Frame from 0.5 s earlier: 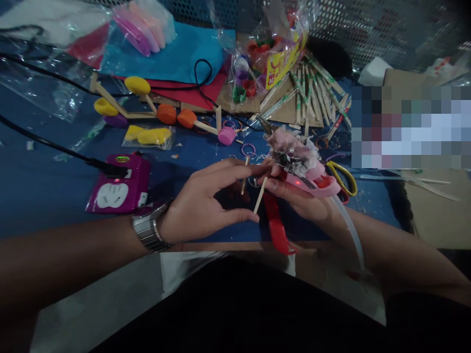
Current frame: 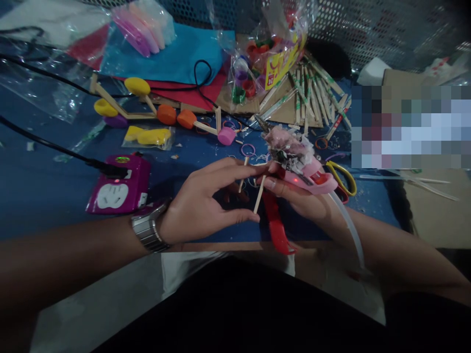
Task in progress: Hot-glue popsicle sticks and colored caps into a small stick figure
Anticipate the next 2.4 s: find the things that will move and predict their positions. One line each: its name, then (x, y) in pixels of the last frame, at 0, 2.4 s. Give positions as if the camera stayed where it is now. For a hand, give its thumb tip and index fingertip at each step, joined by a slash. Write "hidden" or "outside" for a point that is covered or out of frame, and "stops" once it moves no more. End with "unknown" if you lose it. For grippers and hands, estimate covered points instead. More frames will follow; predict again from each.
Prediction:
short wooden stick: (260, 194) (242, 171)
short wooden stick: (244, 175) (222, 156)
left hand: (263, 224)/(269, 173) (255, 211)/(249, 145)
right hand: (259, 180)/(265, 175) (284, 184)/(264, 158)

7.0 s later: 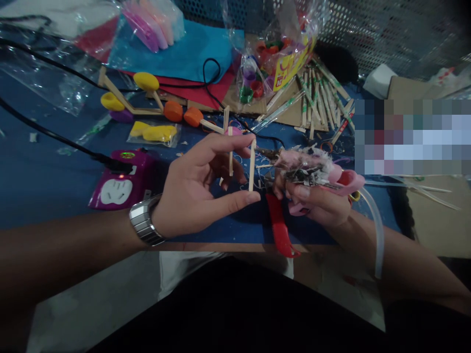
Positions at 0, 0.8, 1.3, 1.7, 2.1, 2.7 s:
left hand: (261, 203)/(259, 143) (259, 203)/(259, 139) (258, 203)/(256, 136) (258, 200)/(256, 135) (258, 199)/(254, 133) (257, 195)/(251, 132)

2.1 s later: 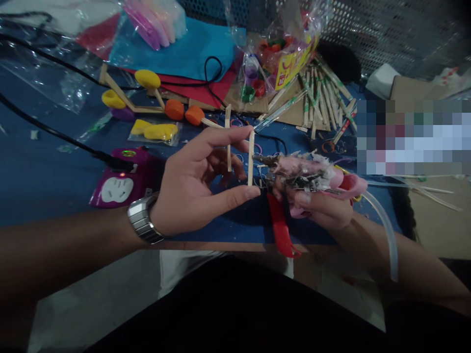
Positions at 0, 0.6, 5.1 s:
short wooden stick: (251, 159) (249, 157) (243, 151)
short wooden stick: (228, 147) (227, 145) (217, 138)
left hand: (260, 199)/(256, 131) (259, 194)/(253, 130) (254, 202)/(244, 124)

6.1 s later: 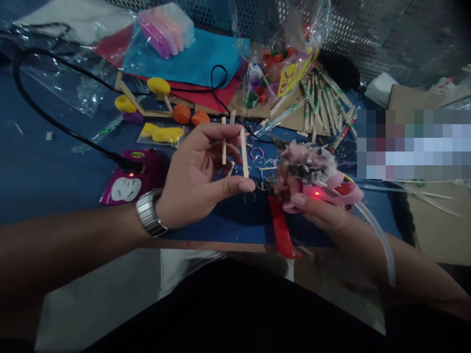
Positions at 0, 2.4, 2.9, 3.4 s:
pink hot glue gun: (314, 174) (333, 175) (322, 178) (314, 180)
short wooden stick: (244, 154) (264, 192) (263, 189) (261, 188)
short wooden stick: (224, 141) (274, 192) (270, 190) (267, 189)
left hand: (255, 198)/(246, 133) (268, 230)/(257, 179) (272, 222)/(257, 179) (269, 209)/(256, 179)
right hand: (286, 197)/(293, 199) (264, 219)/(275, 181) unknown

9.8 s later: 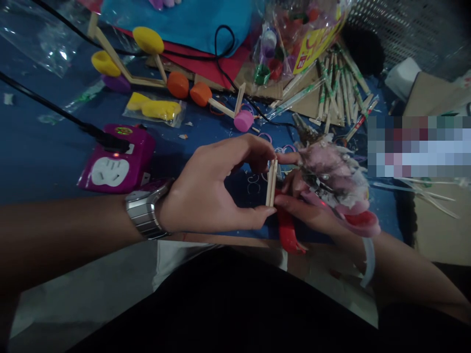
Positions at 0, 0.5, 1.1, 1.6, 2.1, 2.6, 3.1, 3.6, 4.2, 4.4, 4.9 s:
pink hot glue gun: hidden hidden (325, 156) (317, 169) (326, 163) (325, 158) (330, 151) (333, 149) (328, 151) (321, 158) (340, 142)
short wooden stick: (269, 183) (269, 183) (273, 180) (273, 189) (272, 182) (273, 190) (264, 187) (261, 189) (275, 179) (276, 174) (279, 167)
short wooden stick: (274, 183) (273, 183) (277, 180) (276, 192) (275, 183) (276, 191) (264, 190) (262, 191) (275, 182) (276, 177) (280, 170)
left hand: (267, 203)/(277, 162) (269, 204)/(276, 164) (278, 206)/(278, 161) (271, 210)/(282, 172) (279, 214)/(284, 161) (276, 219)/(283, 168) (261, 194)/(269, 168) (254, 192)/(252, 191) (260, 182)/(258, 182) (260, 181)/(261, 179) (255, 177)/(262, 175)

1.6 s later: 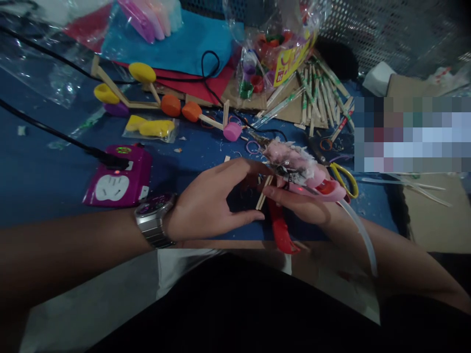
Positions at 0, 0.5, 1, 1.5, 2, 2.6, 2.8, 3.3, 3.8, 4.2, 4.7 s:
pink hot glue gun: (300, 171) (306, 164) (306, 160) (308, 154) (311, 151) (306, 153) (302, 160) (317, 145) (308, 152) (310, 152) (302, 160)
short wooden stick: (263, 192) (259, 185) (262, 192) (255, 191) (254, 193) (263, 183) (264, 178) (266, 171) (262, 181) (267, 185) (264, 192)
short wooden stick: (266, 194) (262, 186) (265, 194) (256, 193) (255, 195) (263, 185) (264, 180) (267, 174) (264, 184) (269, 187) (266, 194)
left hand: (263, 212)/(269, 176) (269, 215)/(268, 166) (268, 220)/(270, 172) (254, 198)/(258, 173) (247, 196)/(246, 195) (250, 186)/(248, 187) (250, 185)/(251, 183) (245, 182)/(252, 180) (247, 195)/(268, 171) (258, 202)/(271, 176) (259, 208)/(271, 173)
right hand: (257, 194)/(275, 191) (276, 178)/(278, 183) (267, 179)/(274, 177) (272, 171)/(280, 175) (274, 164)/(279, 174) (271, 177)/(279, 178) (261, 185)/(280, 179) (274, 163)/(284, 169) (270, 171)/(280, 171) (271, 171)/(279, 175) (266, 183)/(274, 181)

